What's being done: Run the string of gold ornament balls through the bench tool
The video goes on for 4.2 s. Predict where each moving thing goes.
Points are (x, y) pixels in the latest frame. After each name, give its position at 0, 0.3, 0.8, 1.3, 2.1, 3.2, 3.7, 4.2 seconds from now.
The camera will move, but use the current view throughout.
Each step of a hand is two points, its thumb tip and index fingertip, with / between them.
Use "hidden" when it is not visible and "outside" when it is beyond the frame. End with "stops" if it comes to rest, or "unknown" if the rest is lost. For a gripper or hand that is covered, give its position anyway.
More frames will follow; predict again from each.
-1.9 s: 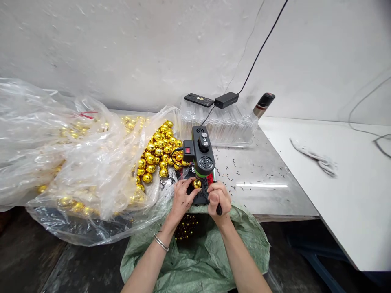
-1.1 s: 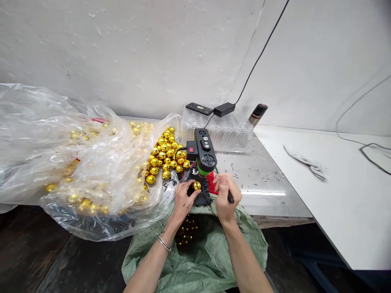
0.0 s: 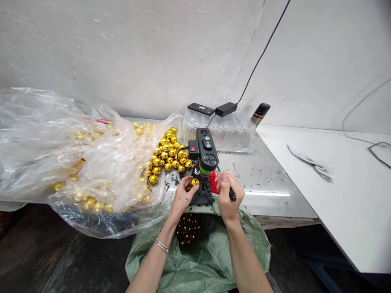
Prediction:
black drill press lever handle: (231, 192) (230, 195) (222, 202) (216, 202) (228, 195) (228, 197) (222, 202) (216, 202)
gold ornament ball: (195, 183) (199, 183) (200, 185) (200, 185) (193, 248) hidden hidden hidden
gold ornament ball: (181, 168) (181, 168) (181, 168) (181, 168) (181, 168) (198, 185) stops
left hand: (198, 184)/(193, 178) (199, 187)/(197, 178) (200, 189)/(198, 181) (200, 189)/(199, 181) (182, 173)/(184, 166) (199, 187)/(199, 181) stops
right hand: (224, 176)/(219, 191) (222, 178)/(218, 192) (218, 189)/(212, 196) (215, 193)/(209, 198) (222, 180)/(217, 194) (222, 181)/(215, 193) (217, 190)/(211, 197) (212, 193)/(209, 199)

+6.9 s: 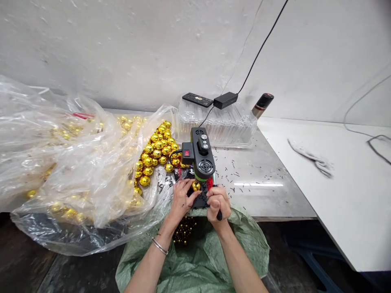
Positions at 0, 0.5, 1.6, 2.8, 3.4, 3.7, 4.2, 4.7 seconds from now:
black drill press lever handle: (218, 211) (215, 211) (227, 207) (225, 210) (217, 210) (231, 204) (227, 207) (226, 208)
gold ornament ball: (169, 168) (169, 168) (173, 179) (195, 185) (196, 185) (196, 186) (183, 257) hidden
gold ornament ball: hidden hidden (183, 164) (183, 164) (183, 164) (183, 164) (183, 164) (177, 178)
left hand: (198, 189)/(196, 181) (198, 188)/(196, 181) (173, 177)/(173, 173) (197, 188)/(195, 181) (197, 189)/(195, 181) (196, 190)/(194, 182) (181, 172)/(185, 163) (181, 179)/(181, 175)
right hand: (214, 200)/(206, 204) (214, 200)/(206, 205) (219, 189)/(213, 202) (217, 193)/(211, 204) (213, 201)/(206, 204) (222, 186)/(215, 200) (220, 188)/(213, 202) (219, 190)/(212, 203)

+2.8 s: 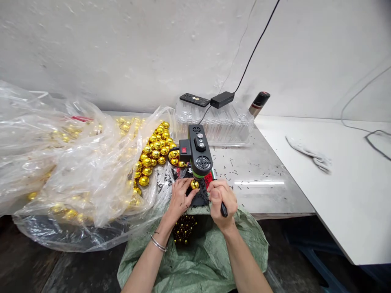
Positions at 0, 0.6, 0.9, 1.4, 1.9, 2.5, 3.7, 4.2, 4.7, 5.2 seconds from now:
black drill press lever handle: (222, 207) (215, 208) (228, 198) (224, 201) (223, 202) (222, 203) (214, 207) (225, 201) (224, 204) (222, 203)
gold ornament ball: (194, 184) (195, 184) (195, 185) (182, 255) hidden hidden hidden hidden hidden hidden
gold ornament ball: (181, 163) (181, 163) (181, 163) (181, 163) (175, 177) (194, 182) (195, 185) (187, 222) hidden hidden
left hand: (196, 187)/(194, 180) (196, 188)/(194, 180) (195, 189)/(193, 181) (180, 171)/(183, 162) (180, 178)/(180, 174) (194, 186)/(193, 179) (195, 188)/(193, 179) (179, 188)/(180, 178) unknown
right hand: (214, 190)/(209, 201) (211, 198)/(204, 202) (219, 184)/(212, 198) (216, 185)/(211, 200) (216, 187)/(209, 200) (215, 188)/(209, 200) (211, 198)/(204, 203) (217, 184)/(211, 199) (215, 187)/(209, 199) (215, 188)/(210, 200)

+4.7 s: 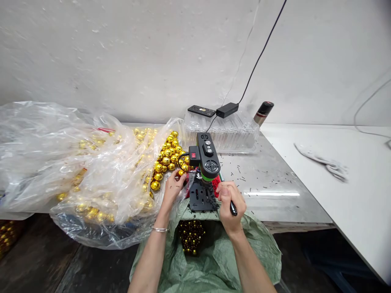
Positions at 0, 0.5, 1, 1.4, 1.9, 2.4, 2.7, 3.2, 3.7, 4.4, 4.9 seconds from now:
black drill press lever handle: (232, 207) (231, 207) (232, 207) (230, 208) (224, 210) (230, 209) (233, 204) (231, 206) (231, 205) (232, 194) (232, 194)
orange-gold ornament ball: hidden (194, 191) (200, 190) (202, 188) (203, 189) (203, 189) (193, 197) (168, 214) (189, 212) (206, 219) hidden
right hand: (224, 189)/(218, 201) (223, 190)/(218, 202) (223, 191)/(217, 201) (223, 193)/(216, 202) (219, 199)/(213, 205) (225, 192)/(218, 203) (226, 186)/(220, 199) (225, 187)/(219, 201) (222, 190)/(218, 195) (209, 227)/(207, 211) (192, 238)/(185, 229)

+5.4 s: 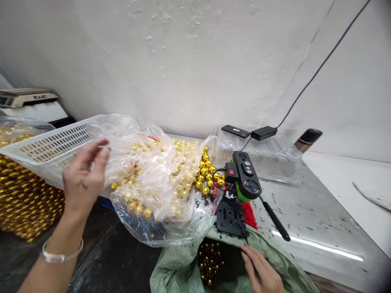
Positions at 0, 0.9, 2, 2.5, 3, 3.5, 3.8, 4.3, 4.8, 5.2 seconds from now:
black drill press lever handle: (277, 222) (274, 220) (268, 220) (268, 220) (268, 220) (268, 220) (268, 220) (266, 240) (261, 243) (274, 239)
gold ornament ball: (206, 190) hidden (261, 211) (255, 222) (225, 218) (230, 208) (230, 212) stops
right hand: (245, 259)/(239, 248) (271, 229)/(278, 214) (261, 217)/(259, 209) (258, 219)/(251, 210) (242, 237)/(236, 223) (251, 253)/(244, 243) (270, 237)/(279, 221) (261, 224)/(252, 228) (259, 228)/(249, 231) (267, 217)/(258, 228)

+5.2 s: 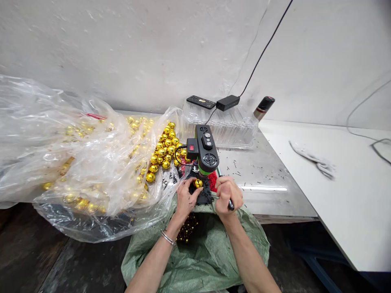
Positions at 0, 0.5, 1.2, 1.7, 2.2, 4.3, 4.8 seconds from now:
black drill press lever handle: (230, 202) (231, 198) (230, 198) (229, 199) (220, 207) (227, 197) (227, 199)
gold ornament ball: (199, 183) (189, 248) hidden hidden hidden hidden hidden
gold ornament ball: hidden hidden (185, 179) (197, 183) (199, 184) hidden hidden
gold ornament ball: hidden hidden hidden hidden hidden (181, 174) (196, 184)
left hand: (199, 186)/(196, 179) (181, 170)/(181, 164) (187, 179)/(187, 175) (199, 186)/(198, 178) (201, 187)/(199, 179) (186, 176)/(184, 170) (197, 186)/(198, 178)
right hand: (224, 185)/(217, 196) (225, 182)/(219, 194) (223, 182)/(217, 195) (224, 184)/(218, 196) (218, 195)/(210, 200) (223, 183)/(218, 197) (223, 184)/(217, 197)

